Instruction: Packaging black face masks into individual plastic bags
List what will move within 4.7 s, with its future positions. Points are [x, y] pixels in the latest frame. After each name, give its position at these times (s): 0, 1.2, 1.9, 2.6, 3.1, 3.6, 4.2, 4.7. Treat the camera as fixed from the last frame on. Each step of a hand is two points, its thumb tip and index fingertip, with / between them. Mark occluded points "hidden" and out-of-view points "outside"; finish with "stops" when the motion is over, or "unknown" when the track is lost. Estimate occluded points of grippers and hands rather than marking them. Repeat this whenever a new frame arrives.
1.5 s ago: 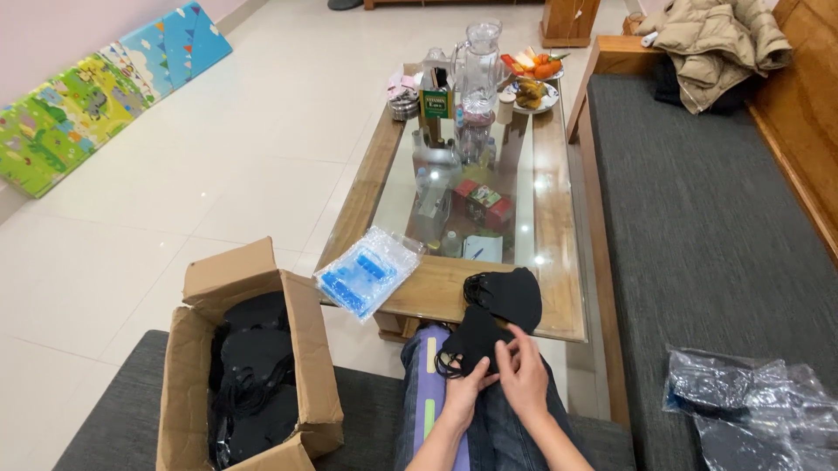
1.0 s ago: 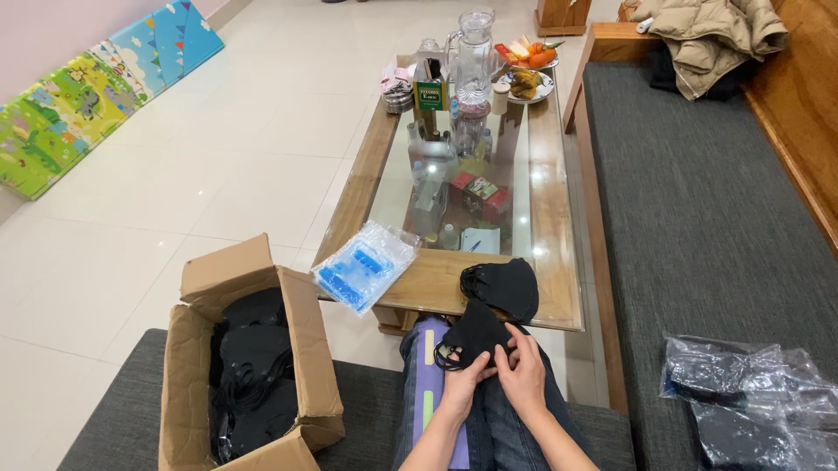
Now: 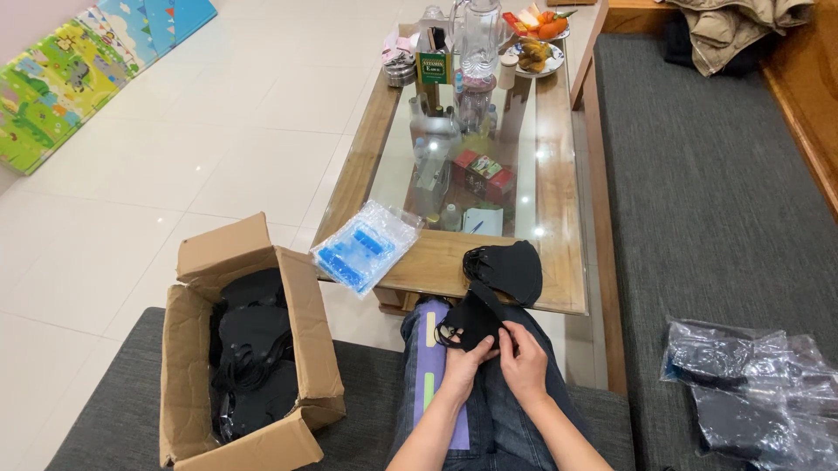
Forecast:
black face mask: [486, 305] [506, 267] stops
right hand: [503, 333]/[501, 324] [530, 287]/[538, 274] [529, 288]/[531, 276] [497, 336]/[500, 312] [501, 332]/[504, 307] [499, 335]/[501, 310] [501, 334]/[502, 327] [500, 312]/[502, 307]

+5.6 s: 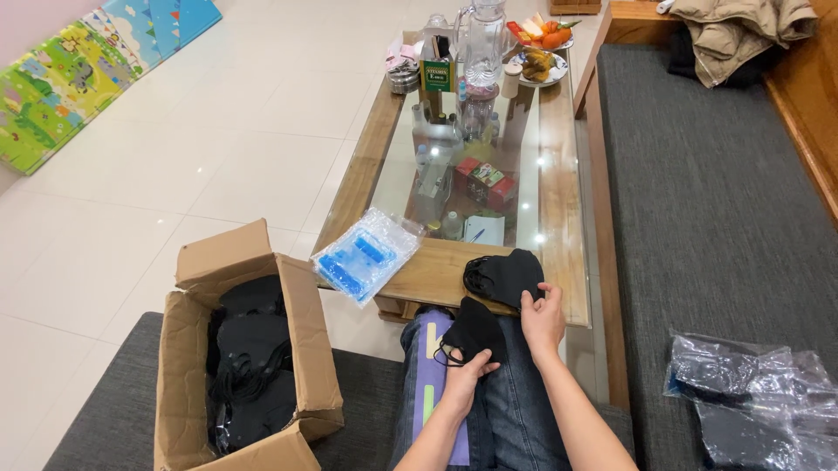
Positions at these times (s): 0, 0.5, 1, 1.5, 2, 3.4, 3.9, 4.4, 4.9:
right hand: [528, 293]/[539, 290] [527, 294]/[533, 285] [526, 292]/[532, 285] [501, 340]/[506, 317] [502, 342]/[505, 323] [524, 292]/[531, 293] [530, 295]/[541, 289] [527, 296]/[533, 285] [496, 343]/[501, 328]

